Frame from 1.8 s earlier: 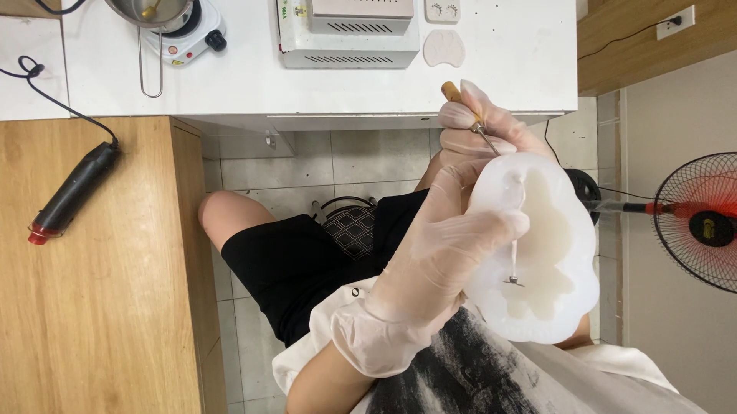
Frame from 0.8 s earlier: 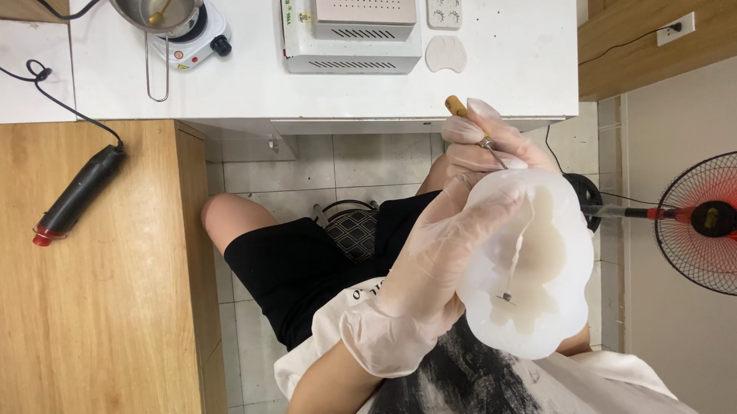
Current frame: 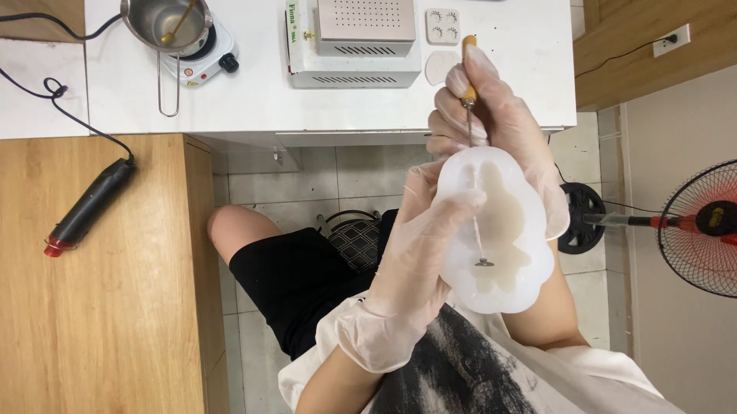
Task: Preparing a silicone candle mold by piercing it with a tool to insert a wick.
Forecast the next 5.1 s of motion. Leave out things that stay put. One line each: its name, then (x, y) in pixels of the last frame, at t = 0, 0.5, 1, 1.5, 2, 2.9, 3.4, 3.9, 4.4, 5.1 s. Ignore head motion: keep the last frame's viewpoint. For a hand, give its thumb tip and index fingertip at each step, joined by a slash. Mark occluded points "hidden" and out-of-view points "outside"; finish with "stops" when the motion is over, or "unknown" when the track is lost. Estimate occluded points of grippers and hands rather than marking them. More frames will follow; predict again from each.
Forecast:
white silicone candle mold: (493, 230) (499, 237) (478, 220) (488, 219) (487, 218) (486, 208) (485, 206) (483, 206) (480, 207) (437, 194)
wooden-handled awl: (469, 99) (584, 80) (575, 283) (534, 258) (531, 249) (534, 227) (547, 227) (536, 230) (527, 228) (517, 225)
candle wick with metal tab: (477, 228) (477, 237) (461, 224) (472, 223) (474, 222) (473, 208) (467, 210) (469, 210) (466, 211) (426, 202)
left hand: (473, 193)/(466, 169) (465, 192)/(467, 171) (439, 164)/(438, 157) (437, 155)/(428, 158) (447, 155)/(435, 154) (443, 147)/(428, 150) (437, 149)/(425, 148) (434, 150)/(419, 150) (435, 150)/(425, 146) (382, 145)/(371, 145)
right hand: (477, 50)/(465, 99) (605, 79)/(585, 97) (630, 298)/(603, 252) (518, 254)/(548, 248) (539, 234)/(540, 245) (584, 209)/(546, 225) (604, 226)/(559, 214) (585, 226)/(548, 232) (562, 225)/(530, 224) (508, 233)/(538, 217)

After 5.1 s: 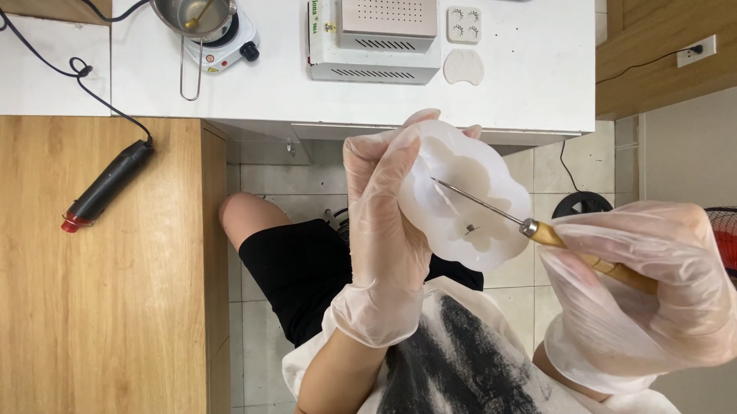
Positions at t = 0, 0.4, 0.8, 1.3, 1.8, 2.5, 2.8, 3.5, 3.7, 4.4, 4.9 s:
white silicone candle mold: (463, 195) (463, 196) (461, 197) (458, 195) (457, 194) (489, 196) (495, 186) (536, 199) (550, 204) (546, 211) (539, 205)
wooden-handled awl: (544, 233) (516, 219) (511, 215) (509, 212) (504, 210) (529, 235) (540, 236) hidden hidden hidden hidden
candle wick with metal tab: (450, 202) (453, 203) (451, 204) (450, 203) (449, 201) (488, 208) hidden hidden hidden hidden hidden
left hand: (411, 142)/(399, 141) (410, 145)/(394, 144) (413, 148)/(396, 143) (410, 147)/(394, 142) (415, 146)/(393, 145) (447, 176)/(441, 135) (508, 191)/(445, 147) (585, 236)/(537, 177) (599, 238)/(547, 192) (579, 245)/(546, 199) (574, 236)/(535, 180)
right hand: (532, 241)/(567, 226) (510, 221)/(539, 198) (501, 217)/(537, 180) (497, 219)/(522, 191) (487, 222)/(515, 188) (508, 226)/(560, 246) (513, 229)/(564, 233) (550, 236)/(557, 230) (551, 243)/(553, 238) (564, 256)/(578, 246) (556, 252)/(581, 234)

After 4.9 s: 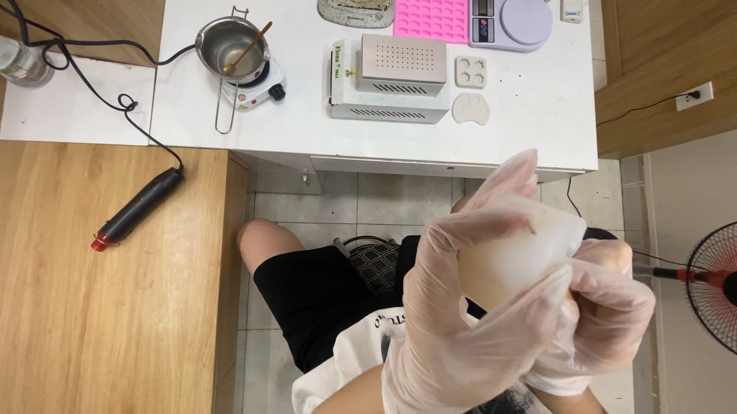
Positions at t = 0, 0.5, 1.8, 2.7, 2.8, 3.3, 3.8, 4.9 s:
white silicone candle mold: (519, 251) (486, 219) (455, 205) (445, 194) (440, 192) (444, 204) (441, 211) (439, 209)
wooden-handled awl: hidden (515, 224) (554, 250) (520, 242) (525, 245) (527, 249) (546, 244) (505, 228)
candle wick with metal tab: hidden hidden (460, 204) (445, 195) (439, 191) (435, 206) (433, 204) hidden
left hand: (554, 280)/(514, 228) (431, 183)/(446, 158) (412, 189)/(417, 159) (390, 169)/(402, 145) (380, 166)/(392, 142) (401, 160)/(415, 138) (408, 160)/(424, 146) (427, 173)/(427, 154)
right hand: (547, 289)/(572, 270) (509, 231)/(530, 231) (480, 234)/(514, 208) (462, 233)/(485, 213) (463, 233)/(488, 215) (485, 255)/(489, 214) (450, 274)/(455, 229) (449, 276)/(454, 236)

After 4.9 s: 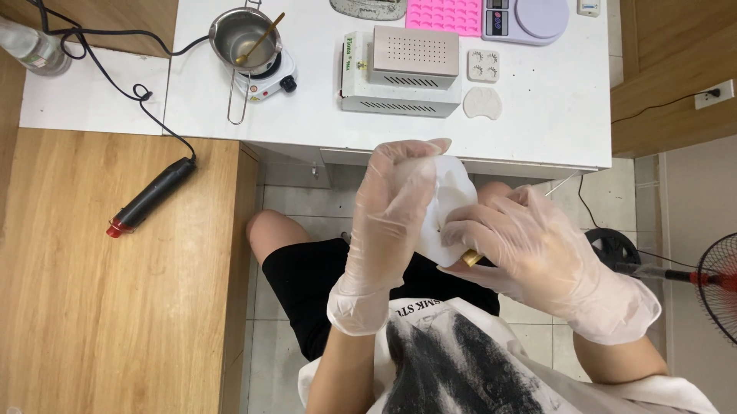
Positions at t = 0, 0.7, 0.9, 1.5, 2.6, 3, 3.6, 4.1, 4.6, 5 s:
white silicone candle mold: (441, 207) (449, 212) (454, 209) (439, 202) (421, 189) (412, 188) (348, 173) (362, 142) (425, 76) (422, 79)
wooden-handled awl: (507, 227) (520, 248) (521, 239) (548, 249) (453, 218) (444, 216) (378, 194) (378, 149) (439, 75) (446, 74)
left hand: (429, 172)/(429, 154) (420, 172)/(430, 157) (428, 167)/(443, 156) (428, 186)/(433, 147) (427, 181)/(407, 147) (413, 184)/(397, 146) (354, 165)/(336, 134) (355, 110)/(354, 103) (431, 46)/(425, 52) (430, 54)/(425, 52)
right hand: (452, 274)/(456, 234) (451, 272)/(457, 241) (447, 276)/(459, 241) (482, 244)/(507, 211) (437, 223)/(453, 210) (431, 230)/(441, 211) (368, 212)/(377, 192) (370, 161)/(380, 148) (429, 87)/(435, 87) (434, 79)/(441, 85)

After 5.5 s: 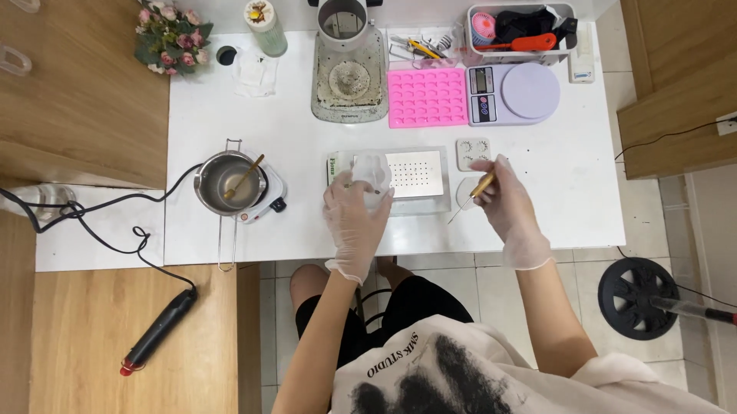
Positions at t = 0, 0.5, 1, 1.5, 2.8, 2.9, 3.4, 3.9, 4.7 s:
white silicone candle mold: (368, 178) (337, 171) (344, 162) (348, 162) (343, 158) stops
wooden-handled awl: (474, 193) (443, 146) (443, 57) (418, 45) (408, 49) stops
yellow sculpting tool with white tips: (425, 49) (425, 49) (425, 49) (425, 49) (459, 44) (468, 85) (419, 162) (398, 163) (397, 154)
left hand: (390, 197)/(368, 191) (354, 188)/(344, 183) (356, 183)/(346, 179) (355, 187)/(347, 179) (365, 182)/(313, 162) (367, 181)/(312, 160) (364, 169)/(315, 145) stops
right hand: (501, 161)/(472, 173) (473, 139)/(457, 140) (454, 63)/(452, 58) (425, 46)/(425, 45) (462, 66)/(452, 59) (468, 84)/(456, 78) (404, 146)/(392, 148) (370, 160)/(375, 161) (370, 149)/(375, 149)

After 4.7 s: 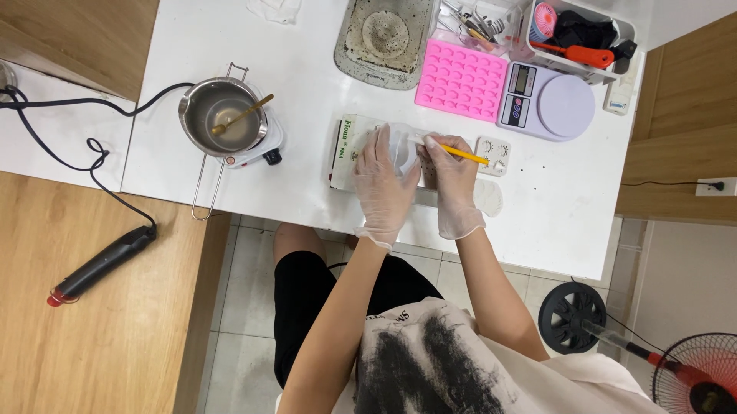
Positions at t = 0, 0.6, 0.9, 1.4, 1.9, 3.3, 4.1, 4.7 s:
white silicone candle mold: (398, 148) (398, 151) (400, 153) (400, 153) (403, 151) (402, 154) (367, 159) (367, 159)
yellow sculpting tool with white tips: (458, 152) (457, 134) (459, 128) (455, 121) (451, 113) (446, 112) (268, 91) (202, 122)
left hand: (418, 164)/(383, 125) (420, 168)/(385, 124) (418, 173)/(392, 124) (417, 175)/(391, 126) (418, 174)/(393, 124) (420, 177)/(391, 128) (177, 151)/(227, 136) (139, 159)/(189, 141)
right hand: (430, 140)/(433, 141) (430, 131)/(430, 129) (429, 128)/(429, 127) (423, 125)/(421, 124) (418, 120)/(416, 119) (410, 120)/(408, 120) (234, 114)/(247, 114) (174, 132)/(186, 132)

